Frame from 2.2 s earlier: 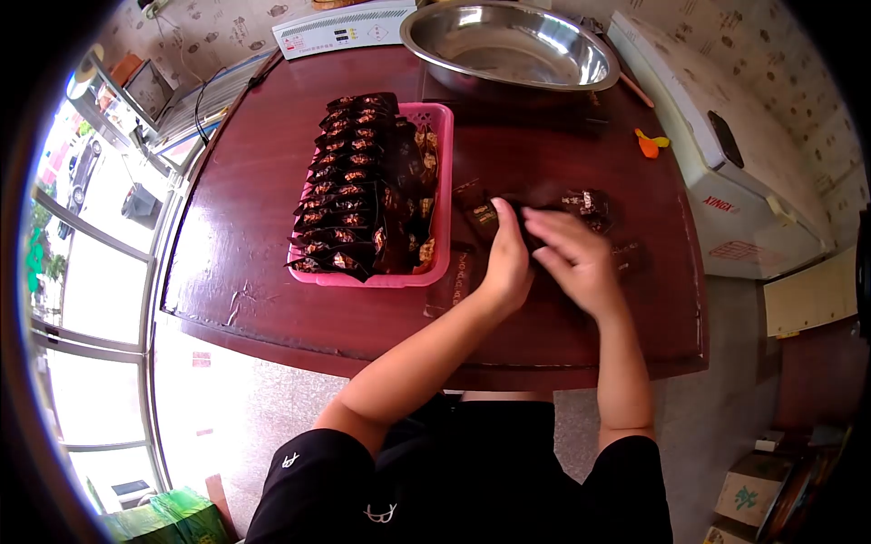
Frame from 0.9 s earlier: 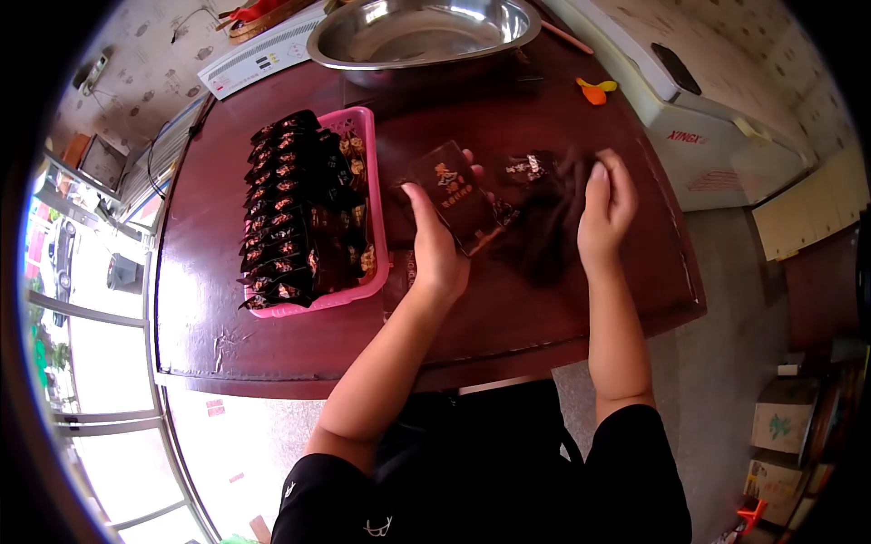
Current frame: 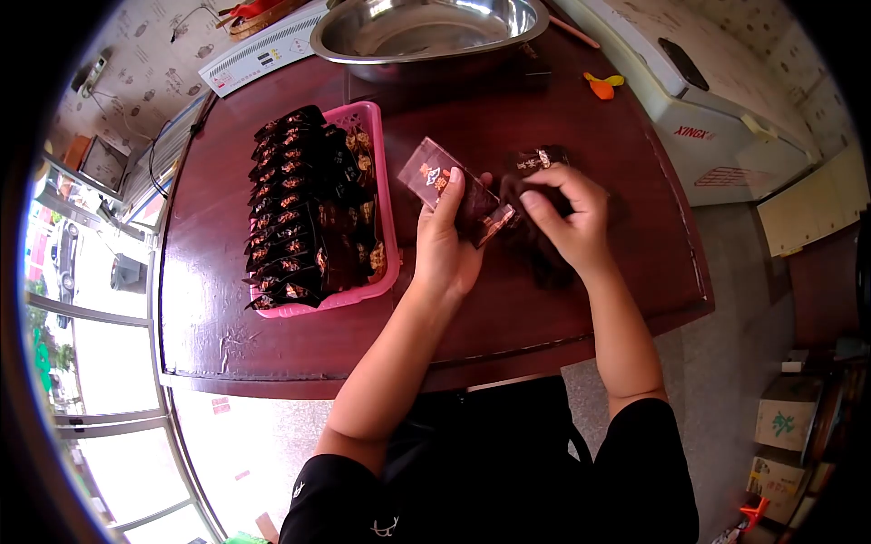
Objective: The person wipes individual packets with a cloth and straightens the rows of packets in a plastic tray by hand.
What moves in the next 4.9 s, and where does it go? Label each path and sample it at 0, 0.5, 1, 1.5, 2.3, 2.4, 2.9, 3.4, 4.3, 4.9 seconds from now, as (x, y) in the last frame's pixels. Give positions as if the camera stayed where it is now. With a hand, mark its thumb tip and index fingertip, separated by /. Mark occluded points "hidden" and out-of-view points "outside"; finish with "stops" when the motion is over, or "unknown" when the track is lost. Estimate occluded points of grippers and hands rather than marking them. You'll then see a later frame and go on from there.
dark brown cloth: (544, 234) (536, 235) (541, 237) (524, 228) (566, 228) (568, 224) (549, 234) (549, 236) (521, 193) (541, 237)
dark brown snack packet: (453, 188) (476, 194) (485, 198) (477, 203) (536, 209) (516, 194) (477, 183) (504, 196) (473, 177) (529, 201)
left hand: (428, 173)/(459, 164) (464, 174)/(485, 178) (467, 172)/(495, 185) (454, 178)/(487, 183) (513, 196)/(533, 195) (493, 185)/(512, 181) (447, 177)/(469, 172) (500, 191)/(510, 184) (465, 186)/(479, 169) (542, 220)/(530, 228)
right hand: (524, 192)/(529, 183) (500, 214)/(512, 208) (507, 228)/(521, 222) (501, 221)/(511, 215) (581, 145)/(586, 148) (593, 150)/(594, 156) (531, 192)/(538, 188) (526, 183)/(535, 179) (521, 206)/(518, 174) (538, 163)/(537, 191)

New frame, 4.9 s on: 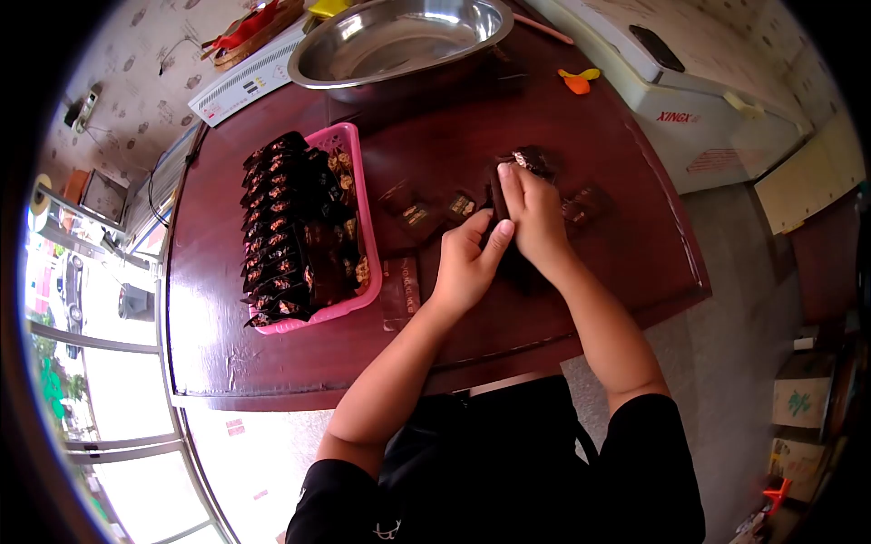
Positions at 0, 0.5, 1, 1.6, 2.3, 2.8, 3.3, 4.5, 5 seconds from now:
dark brown cloth: (514, 238) (558, 202) (459, 172) (491, 228) (486, 222) (498, 216) (568, 208) (512, 260) (540, 227)
dark brown snack packet: (497, 204) (502, 221) (465, 219) (461, 223) (308, 229) (328, 251) (329, 259) stops
dark brown snack packet with gold label: (463, 205) (463, 205) (463, 205) (463, 205) (463, 205) (463, 205) (463, 205) (500, 204) (502, 208)
left hand: (512, 221)/(503, 230) (486, 210)/(500, 187) (461, 201)/(471, 174) (462, 232)/(455, 199) (332, 241)/(318, 221) (355, 269)/(331, 241) (484, 238)/(476, 207) (487, 217)/(501, 224) (477, 212)/(504, 199)
right hand: (503, 166)/(507, 193) (613, 127)/(586, 133) (463, 202)/(471, 151) (487, 191)/(488, 195) (502, 172)/(499, 194) (520, 162)/(513, 184) (626, 136)/(607, 122) (526, 163)/(503, 178) (543, 138)/(550, 176)

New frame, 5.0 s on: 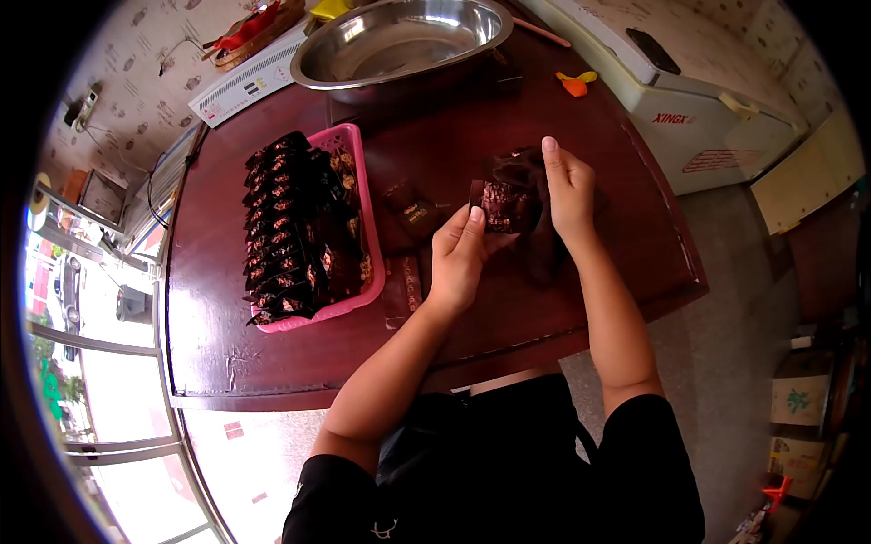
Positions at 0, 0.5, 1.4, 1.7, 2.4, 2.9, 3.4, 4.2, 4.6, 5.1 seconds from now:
dark brown cloth: (540, 224) (482, 202) (516, 228) (521, 230) (471, 173) (513, 218) (481, 241) (493, 247) (488, 230) (490, 249)
dark brown snack packet with gold label: (502, 207) (430, 188) (482, 211) (483, 209) (452, 210) (463, 198) (467, 192) (454, 189) stops
left hand: (479, 210)/(505, 197) (430, 196)/(444, 170) (504, 215)/(484, 210) (501, 212)/(499, 220) (458, 204)/(470, 183) (421, 195)/(444, 171) (418, 206)/(443, 194) (421, 200)/(439, 177) (419, 189)/(443, 166) (416, 195)/(455, 187)
right hand: (543, 138)/(549, 175) (459, 220)/(453, 198) (498, 166)/(496, 170) (508, 160)/(507, 169) (466, 208)/(468, 154) (495, 178)/(497, 169) (462, 233)/(478, 228) (464, 218)/(451, 198) (466, 222)/(461, 205) (460, 242)/(454, 229)

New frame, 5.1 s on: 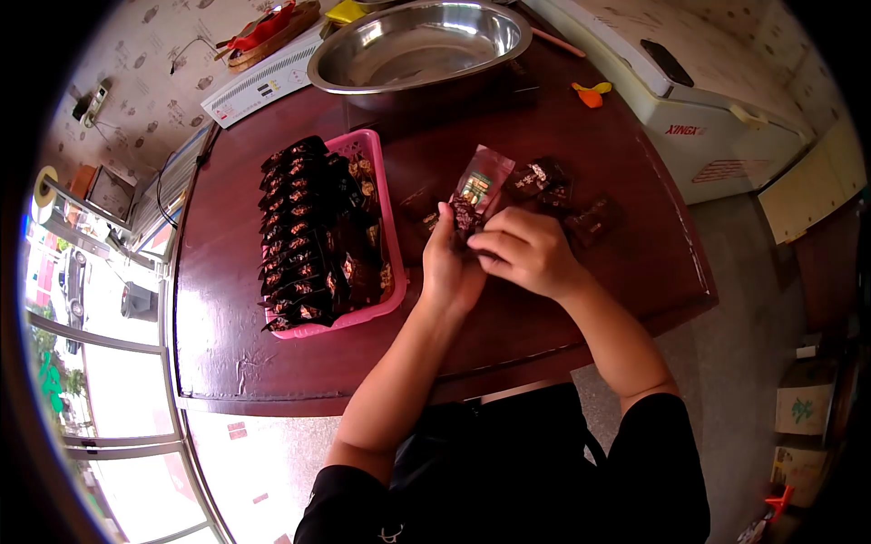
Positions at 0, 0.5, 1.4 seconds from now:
dark brown cloth: (514, 261) (532, 254) (500, 238)
dark brown snack packet with gold label: (475, 194) (488, 201) (486, 221)
left hand: (440, 204)/(479, 197) (457, 206)/(485, 195) (483, 231)/(496, 195)
right hand: (484, 253)/(479, 241) (519, 206)/(516, 192) (484, 249)/(476, 237)

